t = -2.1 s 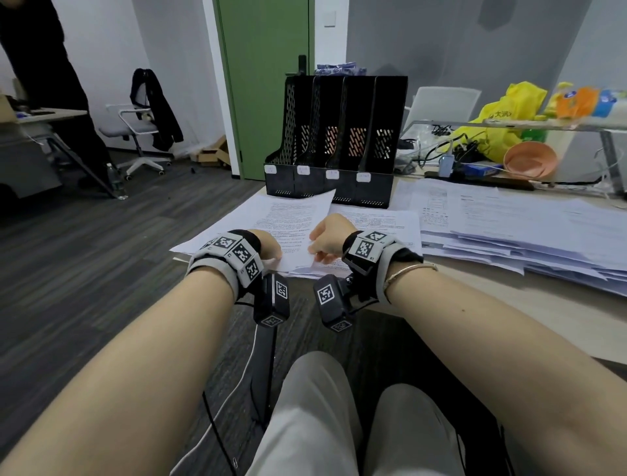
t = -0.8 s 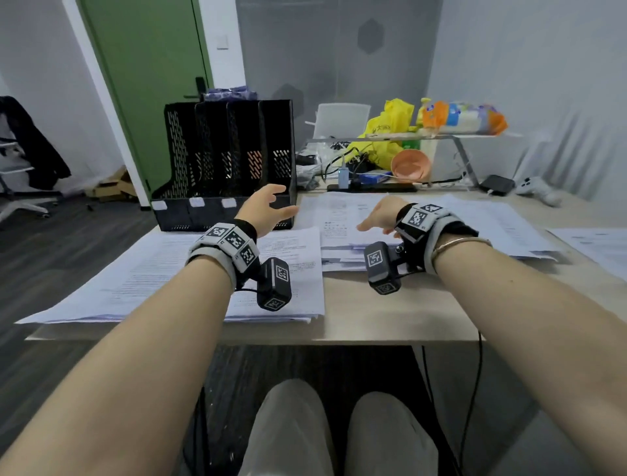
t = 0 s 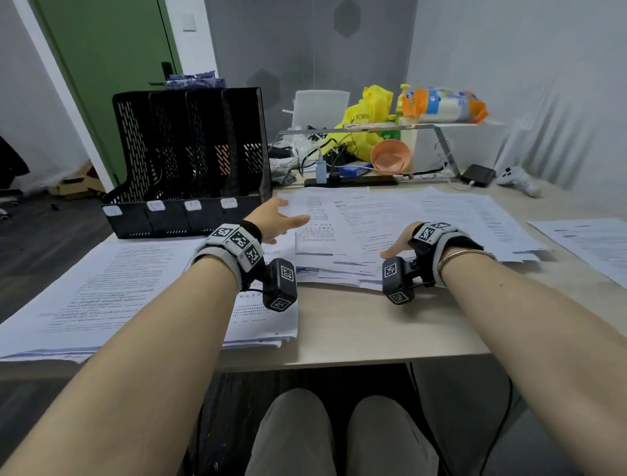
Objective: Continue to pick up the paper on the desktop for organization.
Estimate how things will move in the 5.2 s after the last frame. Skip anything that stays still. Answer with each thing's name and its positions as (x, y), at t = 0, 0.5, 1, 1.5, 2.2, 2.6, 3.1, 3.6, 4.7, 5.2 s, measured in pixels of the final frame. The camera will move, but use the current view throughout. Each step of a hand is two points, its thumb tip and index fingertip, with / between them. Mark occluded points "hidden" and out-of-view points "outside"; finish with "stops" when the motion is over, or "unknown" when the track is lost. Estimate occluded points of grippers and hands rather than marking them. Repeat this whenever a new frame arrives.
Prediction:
printed white paper sheet: (377, 226) (384, 225) (391, 223) (388, 158) (366, 169) (379, 203) (381, 208) (399, 191) outside outside
left hand: (310, 215)/(287, 202) (331, 230)/(321, 206) (347, 243)/(342, 223) (354, 217)/(340, 193) (320, 209)/(330, 189) (334, 216)/(341, 207) (325, 216)/(340, 205) (337, 211)/(351, 191) (551, 223)/(542, 204) (539, 251)/(525, 237)
right hand: (380, 255)/(407, 254) (406, 252)/(435, 248) (441, 238)/(448, 241) (449, 198)/(444, 193) (433, 222)/(427, 216) (456, 245)/(441, 246) (434, 233)/(435, 223) (455, 214)/(450, 207) outside outside

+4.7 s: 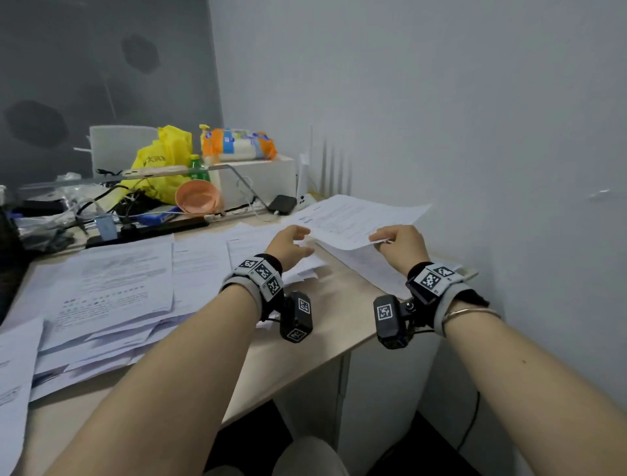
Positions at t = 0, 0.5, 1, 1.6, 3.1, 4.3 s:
printed white paper sheet: (358, 219) (382, 249) (385, 258) (383, 266) stops
printed white paper sheet: (257, 245) (257, 245) (257, 245) (257, 245) (256, 218) (331, 215)
left hand: (312, 248)/(307, 231) (315, 270)/(307, 259) (308, 266)/(302, 258) (217, 259)/(207, 249) (207, 235)/(214, 260) (321, 242)/(308, 228)
right hand: (379, 243)/(370, 238) (419, 272)/(403, 272) (426, 269)/(408, 265) (284, 247)/(278, 249) (325, 239)/(321, 241) (363, 252)/(359, 236)

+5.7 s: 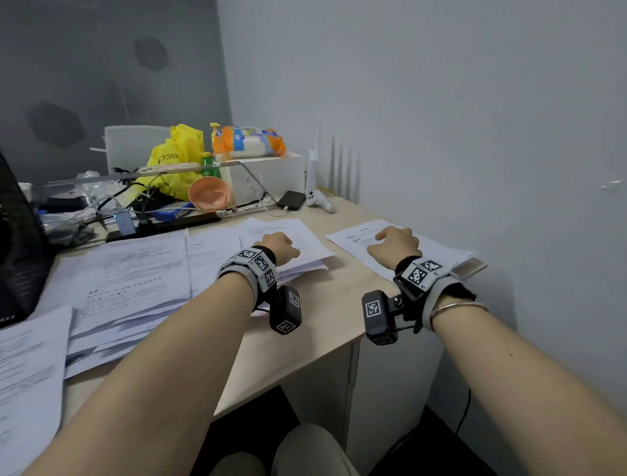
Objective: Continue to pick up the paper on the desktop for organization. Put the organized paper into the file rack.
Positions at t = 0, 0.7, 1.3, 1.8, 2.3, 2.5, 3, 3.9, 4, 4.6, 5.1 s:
printed white paper sheet: (392, 247) (373, 251) stops
white sheet with dense text: (289, 240) (289, 240) (289, 242) (260, 184) (167, 189) (103, 176) outside outside outside outside outside
left hand: (299, 253)/(289, 246) (243, 268)/(231, 260) (251, 285)/(236, 275) (233, 225)/(230, 247) (106, 233)/(119, 209) (29, 241)/(57, 213) outside outside outside outside outside
right hand: (376, 250)/(379, 238) (309, 258)/(326, 256) (340, 244)/(336, 249) (322, 215)/(318, 211) (236, 229)/(232, 220) (197, 234)/(202, 214) (70, 255)/(59, 239) outside outside outside outside

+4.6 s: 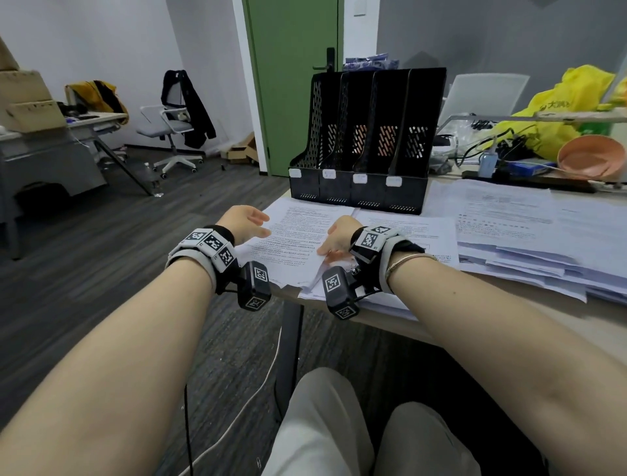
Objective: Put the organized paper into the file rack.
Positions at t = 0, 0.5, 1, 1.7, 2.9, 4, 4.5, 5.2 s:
white sheet with dense text: (292, 238) (368, 234) stops
white sheet with bold text: (505, 216) (505, 216) (505, 216) (505, 216) (595, 143) (431, 177) (405, 242) (392, 241)
left hand: (271, 233)/(268, 221) (306, 211)/(303, 203) (410, 182)/(403, 176) (496, 212)/(471, 211) (513, 179)/(506, 200) (368, 207)/(376, 191) (350, 237)/(347, 219) (411, 207)/(415, 195)
right hand: (321, 257)/(327, 248) (349, 213)/(371, 215) (469, 193)/(490, 188) (560, 245)/(587, 247) outside (500, 218)/(502, 198) (464, 271)/(459, 257) (506, 251)/(511, 253)

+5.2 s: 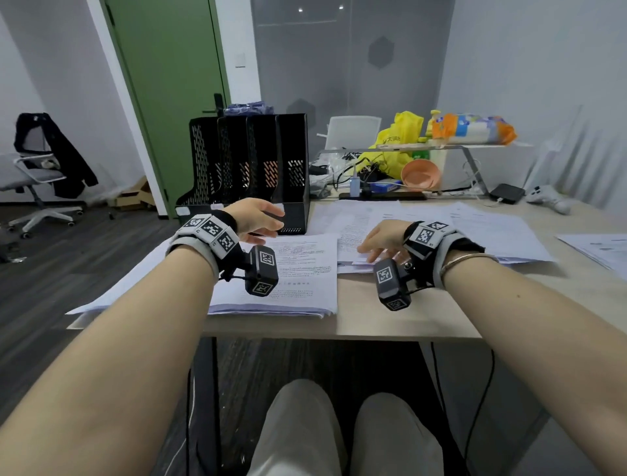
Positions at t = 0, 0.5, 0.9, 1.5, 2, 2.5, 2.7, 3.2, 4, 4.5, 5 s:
printed white paper sheet: (416, 221) (416, 221) (416, 221) (428, 233) (438, 192) (455, 181) (471, 184) (588, 174) outside stops
left hand: (282, 227)/(286, 217) (342, 205)/(341, 190) (376, 222)/(367, 212) (382, 241)/(378, 238) (391, 229)/(384, 232) (403, 219)/(403, 206) (420, 213)/(425, 205) (530, 205)/(523, 196) (574, 257)/(561, 245) (557, 258)/(555, 248) (498, 227)/(488, 220)
right hand: (359, 251)/(366, 252) (445, 244)/(457, 244) (453, 257)/(474, 258) (462, 257)/(478, 256) (492, 216)/(492, 218) (504, 209)/(503, 206) (535, 211)/(538, 202) (575, 231)/(568, 213) outside outside (563, 245)/(581, 253)

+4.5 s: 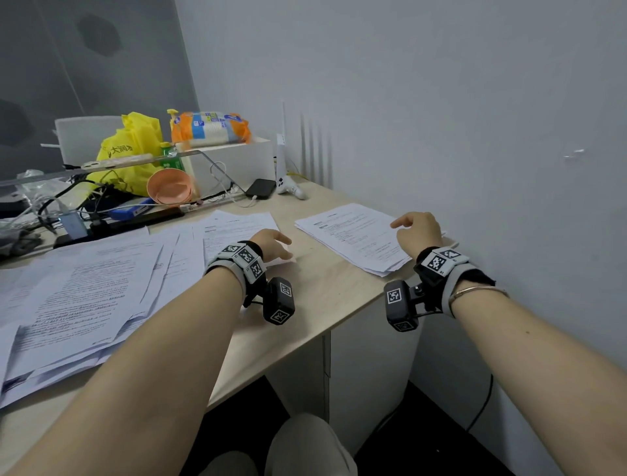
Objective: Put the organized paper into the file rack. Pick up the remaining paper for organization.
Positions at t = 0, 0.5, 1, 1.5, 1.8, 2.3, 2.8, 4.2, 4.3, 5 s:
printed white paper sheet: (235, 234) (235, 234) (231, 241) (252, 179) (262, 179) (292, 180) (362, 195) (376, 233) stops
left hand: (289, 256)/(289, 244) (233, 242)/(227, 234) (205, 259)/(198, 260) (220, 225)/(218, 231) (225, 232)/(222, 212) (268, 226)/(264, 206) (334, 220)/(322, 206) (184, 239)/(180, 236) (166, 248)/(159, 243) (56, 294)/(35, 303)
right hand: (409, 234)/(390, 228) (290, 242)/(304, 245) (276, 253)/(286, 255) (318, 201)/(317, 201) (330, 200)/(332, 193) (312, 229)/(301, 216) (388, 218)/(381, 217) (259, 233)/(250, 236) (238, 238)/(231, 240) (123, 303)/(141, 299)

